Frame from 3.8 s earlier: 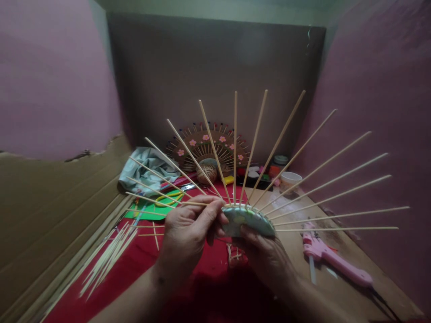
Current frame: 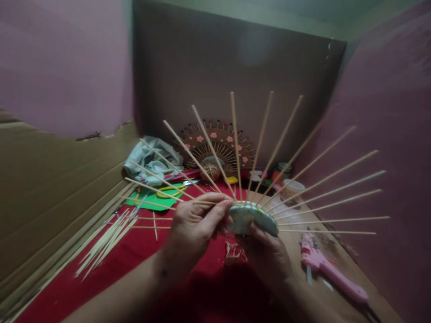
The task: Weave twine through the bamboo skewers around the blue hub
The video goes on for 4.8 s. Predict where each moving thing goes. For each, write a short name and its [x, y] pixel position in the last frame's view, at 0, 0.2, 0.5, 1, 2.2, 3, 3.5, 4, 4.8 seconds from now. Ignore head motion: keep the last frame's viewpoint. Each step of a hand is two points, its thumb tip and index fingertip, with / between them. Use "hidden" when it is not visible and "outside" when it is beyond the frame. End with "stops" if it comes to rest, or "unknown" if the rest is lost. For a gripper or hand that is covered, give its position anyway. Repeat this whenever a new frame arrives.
short bamboo stick: [207, 203] [195, 204] [199, 209] [200, 214] [201, 214] [202, 212] [198, 209] [202, 209] [203, 208]
left hand: [229, 202]/[234, 206] [222, 202]/[228, 204] [222, 207]/[230, 205] [224, 210]/[231, 207] [223, 210]/[231, 211] [223, 209]/[232, 209] [223, 205]/[230, 207] stops
right hand: [251, 224]/[247, 215] [258, 217]/[257, 205] [259, 218]/[258, 207] [262, 221]/[262, 215] [265, 218]/[263, 204] [263, 220]/[265, 216] [264, 215]/[262, 202] stops

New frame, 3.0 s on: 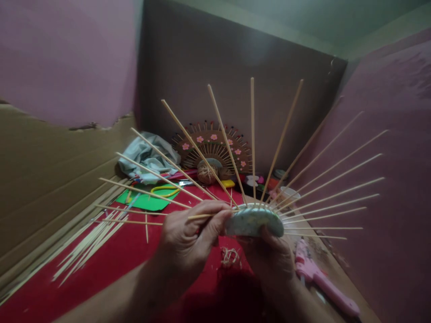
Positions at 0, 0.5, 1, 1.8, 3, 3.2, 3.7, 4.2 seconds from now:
blue semicircular hub with bamboo skewers: [253, 217] [254, 214] [254, 215] [253, 215] [254, 206] [255, 205] [257, 202] [258, 207]
short bamboo stick: [203, 216] [199, 213] [203, 213] [204, 212] [190, 209] [204, 234] [202, 239] [216, 245]
twine strand: [230, 257] [230, 257] [230, 257] [230, 257] [230, 257] [230, 257] [230, 257] [231, 271]
left hand: [226, 214]/[234, 215] [225, 210]/[232, 213] [225, 213]/[232, 214] [224, 210]/[231, 214] [212, 210]/[220, 213] [220, 231]/[229, 221] [220, 232]/[232, 220] [227, 245]/[240, 228]
right hand: [263, 228]/[264, 224] [264, 223]/[261, 208] [264, 224]/[264, 211] [263, 223]/[262, 209] [256, 214]/[257, 207] [256, 213]/[256, 206] [262, 209]/[260, 207] [259, 214]/[261, 218]

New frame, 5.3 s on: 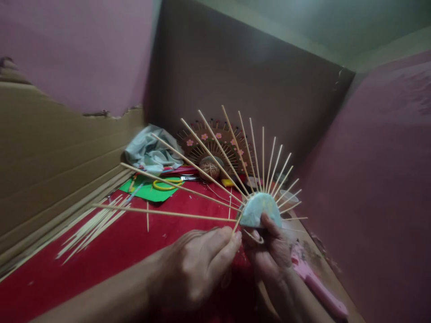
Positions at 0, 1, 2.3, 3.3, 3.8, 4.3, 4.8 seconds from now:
short bamboo stick: [236, 225] [238, 225] [236, 228] [205, 222] stops
twine strand: [227, 276] [252, 244] [229, 271] [226, 266] stops
left hand: [227, 271]/[245, 246] [228, 270]/[246, 246] [231, 252]/[248, 245] [225, 223]/[234, 219] [227, 218]/[231, 220] stops

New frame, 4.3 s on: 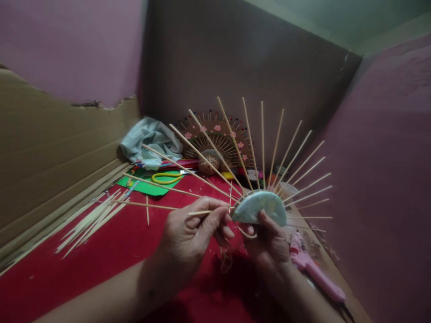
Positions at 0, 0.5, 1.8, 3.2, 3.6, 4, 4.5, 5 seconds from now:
left hand: [226, 211]/[231, 212] [227, 212]/[232, 215] [224, 209]/[229, 217] [227, 214]/[233, 220] stops

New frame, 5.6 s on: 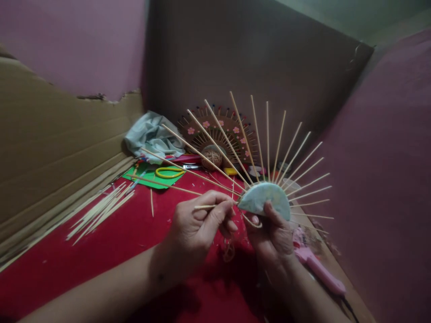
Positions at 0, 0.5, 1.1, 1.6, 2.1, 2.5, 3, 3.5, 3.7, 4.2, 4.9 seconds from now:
blue semicircular hub with bamboo skewers: [265, 196] [263, 198] [264, 198] [269, 186] [272, 182] [268, 181] [258, 181] [250, 184] [252, 185] stops
short bamboo stick: [209, 206] [209, 206] [210, 203] [237, 206] [184, 191] [168, 204] stops
twine strand: [229, 249] [228, 250] [228, 249] [240, 236] [245, 229] [245, 224] [238, 228] [235, 230] stops
left hand: [229, 205]/[236, 209] [231, 204]/[235, 210] [234, 202]/[236, 210] [226, 227]/[245, 224] [182, 206]/[185, 204] [245, 202]/[240, 195] [240, 199]/[240, 193] [234, 206]/[234, 206] [234, 209]/[235, 211] [237, 208]/[233, 212] [238, 208]/[237, 219]
right hand: [266, 201]/[263, 203] [264, 202]/[261, 203] [264, 202]/[261, 203] [268, 190]/[267, 189] [272, 183]/[272, 181] [267, 184]/[260, 182] [255, 183]/[259, 183] [246, 193]/[248, 185] [248, 196]/[249, 186] [245, 197]/[246, 191] [245, 201]/[249, 195]

